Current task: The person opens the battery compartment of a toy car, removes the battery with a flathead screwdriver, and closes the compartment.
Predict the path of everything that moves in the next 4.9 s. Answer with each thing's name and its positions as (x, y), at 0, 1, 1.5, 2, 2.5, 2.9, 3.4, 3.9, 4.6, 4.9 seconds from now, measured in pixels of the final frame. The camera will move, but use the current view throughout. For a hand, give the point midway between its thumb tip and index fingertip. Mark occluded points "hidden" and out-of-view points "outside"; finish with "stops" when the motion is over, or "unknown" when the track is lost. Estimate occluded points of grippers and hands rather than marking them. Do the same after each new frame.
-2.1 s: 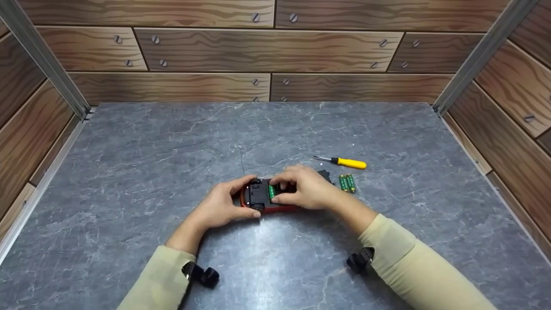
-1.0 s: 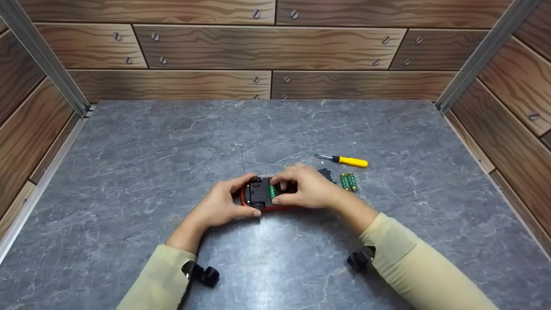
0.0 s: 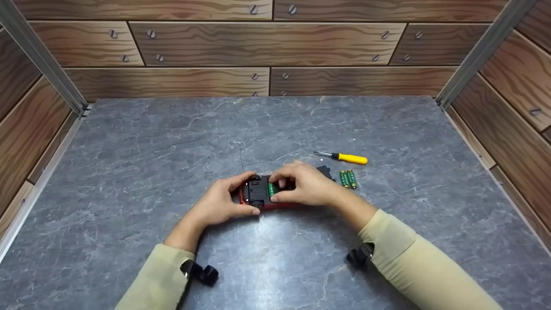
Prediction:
green AA battery: (271, 189) (273, 187) (291, 175) (337, 170) (356, 173) (359, 176) stops
right hand: (279, 195) (282, 191) (300, 180) (343, 175) (362, 178) (363, 181) (363, 183) (363, 182) stops

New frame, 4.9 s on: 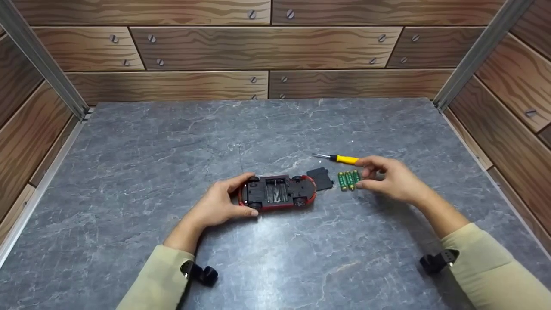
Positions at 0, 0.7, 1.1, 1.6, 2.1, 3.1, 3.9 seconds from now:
black plastic battery cover: (319, 178) (319, 178) (319, 178) (320, 180) (320, 178) (318, 164) (291, 178)
right hand: (360, 180) (324, 190) (323, 187) (329, 183) (329, 183) (326, 170) (302, 184)

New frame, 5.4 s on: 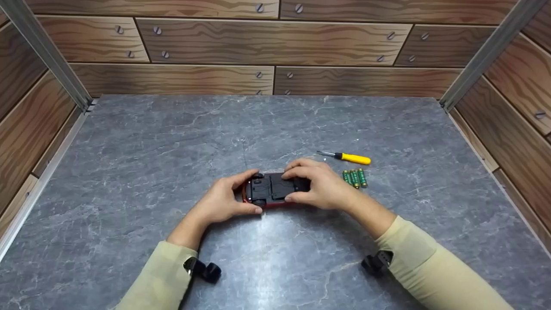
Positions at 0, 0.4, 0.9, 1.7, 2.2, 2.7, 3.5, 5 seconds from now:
right hand: (292, 192) (291, 192) (290, 193) (292, 192) (298, 190) (299, 189) (299, 189) (320, 194)

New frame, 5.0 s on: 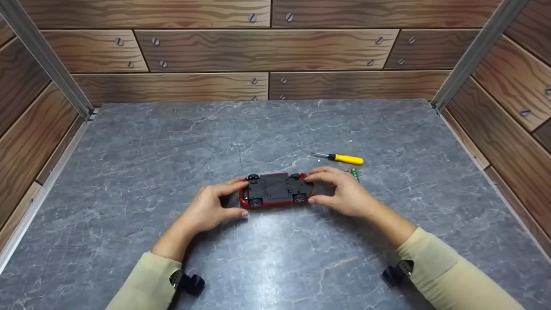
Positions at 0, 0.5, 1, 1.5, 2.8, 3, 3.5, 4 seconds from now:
red toy car: (277, 190) (278, 190) (277, 190) (278, 189) (282, 173) (282, 168) (283, 156) (281, 160)
black plastic battery cover: (275, 186) (275, 186) (275, 185) (276, 185) (280, 164) hidden hidden hidden
left hand: (257, 201) (258, 200) (257, 199) (258, 197) (256, 178) (255, 171) (255, 156) (257, 158)
right hand: (314, 194) (314, 193) (313, 194) (314, 193) (327, 177) (329, 172) (330, 162) (324, 162)

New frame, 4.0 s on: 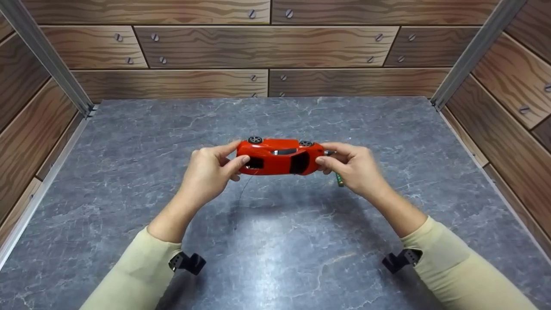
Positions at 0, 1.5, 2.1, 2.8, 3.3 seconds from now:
red toy car: (280, 157) (278, 174) stops
left hand: (256, 154) (260, 173) stops
right hand: (323, 159) (316, 172) (314, 172) stops

